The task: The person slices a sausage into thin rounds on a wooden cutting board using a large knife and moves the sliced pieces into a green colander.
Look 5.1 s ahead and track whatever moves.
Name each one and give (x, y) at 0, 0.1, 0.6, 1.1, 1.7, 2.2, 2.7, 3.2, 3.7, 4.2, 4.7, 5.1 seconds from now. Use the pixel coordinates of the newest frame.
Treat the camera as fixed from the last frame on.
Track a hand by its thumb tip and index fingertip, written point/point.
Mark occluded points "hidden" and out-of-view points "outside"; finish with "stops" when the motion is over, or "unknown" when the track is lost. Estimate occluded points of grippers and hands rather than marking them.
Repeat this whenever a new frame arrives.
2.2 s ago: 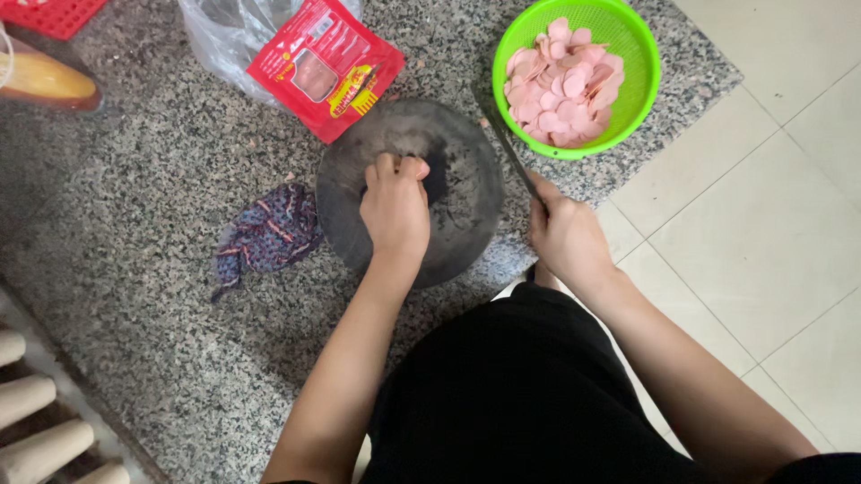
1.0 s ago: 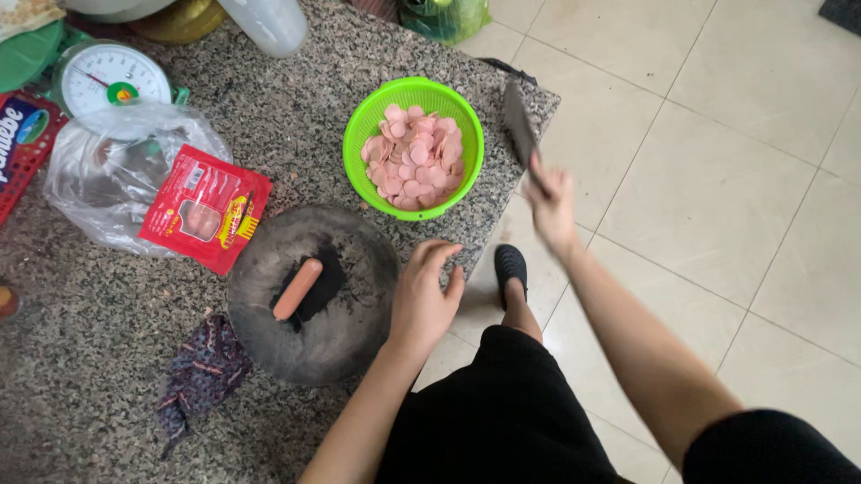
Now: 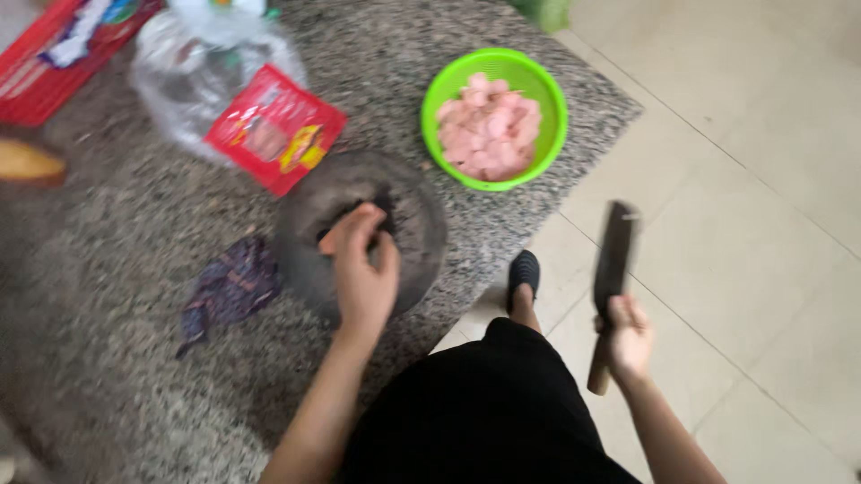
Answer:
large cleaver knife: (612, 276) (623, 251) (540, 166) (584, 221) (610, 142) (601, 166) (373, 204) (396, 224) (386, 214) (369, 198) (396, 220) (371, 202)
pink sausage: (343, 233) (343, 233) (343, 233) (343, 233) (343, 233) (366, 206) stops
purple patterned cloth: (233, 286) (233, 286) (227, 256) (235, 264) stops
left hand: (384, 235)/(376, 215) (308, 232)/(285, 212) (268, 233)/(252, 241) (355, 214)/(337, 190) (465, 223)/(467, 205) (376, 203)/(367, 208) (365, 209)/(371, 204) (361, 209)/(363, 208) stops
right hand: (611, 297)/(605, 295) (621, 274)/(612, 269) (528, 211)/(533, 195) (583, 250)/(587, 234) (596, 191)/(612, 162) (582, 226)/(596, 206) (410, 250)/(404, 221) (430, 268)/(425, 238) (418, 249)/(410, 226) (404, 238)/(397, 217) (431, 258)/(422, 236) (407, 238)/(398, 219)

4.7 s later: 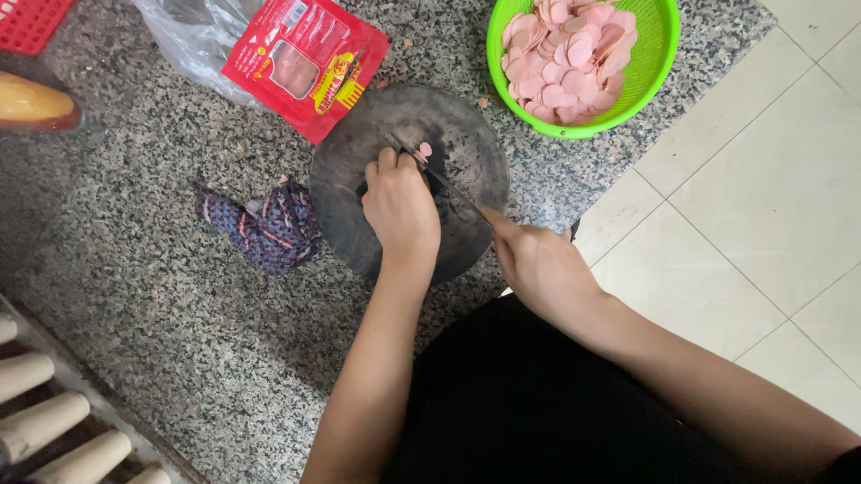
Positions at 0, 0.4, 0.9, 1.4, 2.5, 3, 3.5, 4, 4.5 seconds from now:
large cleaver knife: (455, 190) (421, 161) (458, 194) (416, 158) (449, 189) (415, 161) (456, 197) (429, 177) (436, 183)
right hand: (498, 239)/(487, 210) (464, 206)/(453, 181) (502, 244)/(490, 213) (458, 203)/(448, 177) (490, 233)/(477, 203) (457, 203)/(446, 177) (500, 240)/(485, 211) (467, 212)/(453, 184) (474, 220)/(461, 196)

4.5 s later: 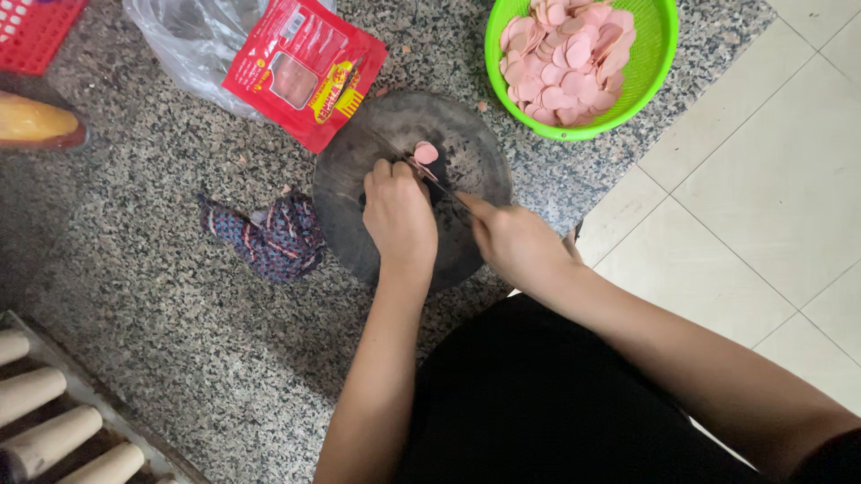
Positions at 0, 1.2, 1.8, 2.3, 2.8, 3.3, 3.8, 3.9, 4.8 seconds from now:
large cleaver knife: (436, 184) (413, 165) (455, 204) (413, 167) (449, 198) (428, 184) (431, 186) (418, 176) (416, 175)
right hand: (475, 220)/(462, 196) (456, 206)/(442, 181) (501, 246)/(487, 217) (453, 204)/(441, 179) (495, 239)/(481, 212) (470, 219)/(456, 192) (472, 221)/(458, 195) (458, 211)/(445, 188) (454, 212)/(443, 186)

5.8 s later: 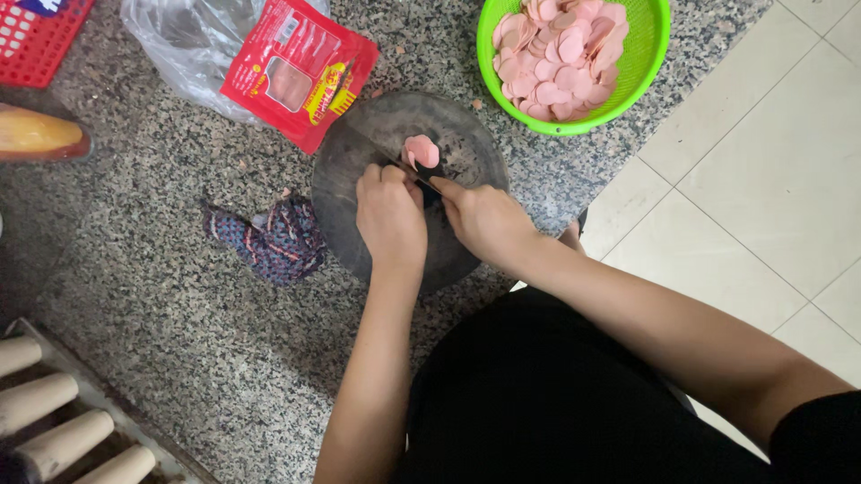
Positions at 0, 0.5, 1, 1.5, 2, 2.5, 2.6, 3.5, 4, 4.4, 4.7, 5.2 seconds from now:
large cleaver knife: (406, 168) (446, 200) (430, 188) (416, 180) (452, 205) (410, 178) (403, 172) (407, 174) (443, 200) (417, 184) (455, 209) (404, 176)
right hand: (447, 201)/(434, 179) (491, 236)/(476, 209) (475, 224)/(458, 197) (457, 211)/(442, 187) (498, 242)/(479, 212) (445, 206)/(433, 185) (441, 202)/(430, 181) (449, 207)/(437, 186) (486, 233)/(470, 209) (455, 214)/(444, 191) (499, 242)/(481, 215) (443, 205)/(432, 184)

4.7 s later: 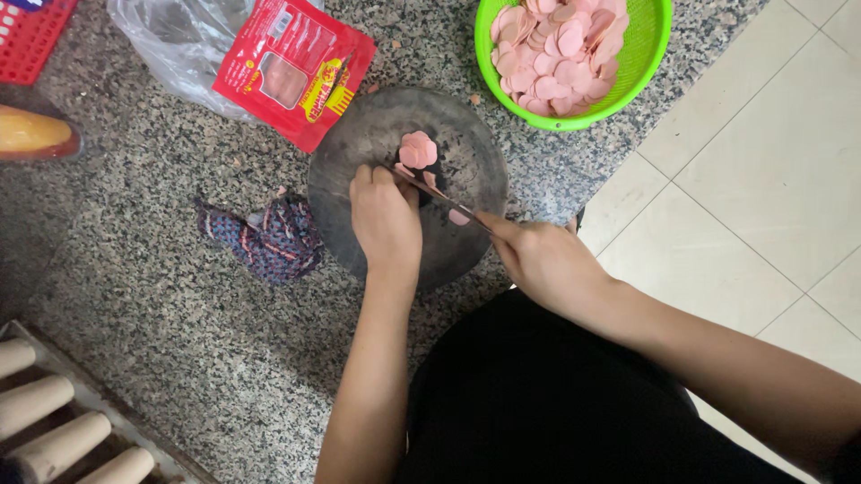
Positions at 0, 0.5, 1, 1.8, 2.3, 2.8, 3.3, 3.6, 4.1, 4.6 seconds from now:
large cleaver knife: (451, 204) (400, 171) (437, 192) (431, 196) (419, 188) (411, 181) (443, 205) (409, 181) (443, 204) (394, 171)
right hand: (496, 238)/(478, 210) (439, 200)/(428, 179) (480, 227)/(459, 196) (470, 228)/(453, 200) (463, 222)/(446, 195) (447, 211)/(434, 187) (486, 239)/(465, 205) (446, 209)/(434, 188) (486, 240)/(465, 206) (436, 202)/(423, 180)

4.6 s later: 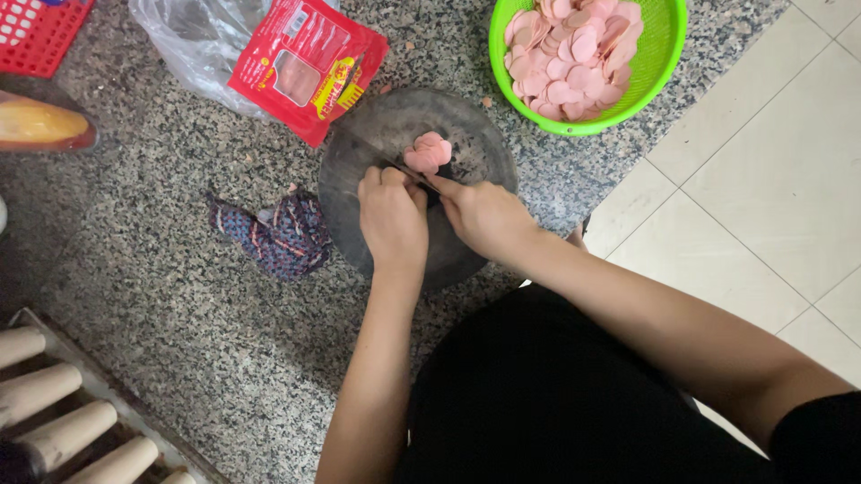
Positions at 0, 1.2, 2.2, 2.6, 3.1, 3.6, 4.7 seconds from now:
large cleaver knife: (405, 169) (452, 204) (442, 198) (433, 192) (458, 191) (453, 204) (436, 191)
pink sausage: (409, 180) (406, 181) (404, 182) (405, 182) (408, 178) (405, 178) (388, 195)
left hand: (414, 188)/(405, 186) (413, 187)/(403, 185) (413, 188)/(401, 186) (412, 189)/(403, 185) (408, 187)/(405, 182) (412, 185)/(403, 182) (390, 214)/(381, 198)
right hand: (446, 201)/(433, 179) (494, 238)/(477, 211) (487, 233)/(469, 205) (468, 222)/(458, 200) (497, 231)/(481, 202) (497, 242)/(480, 213) (494, 244)/(479, 204)

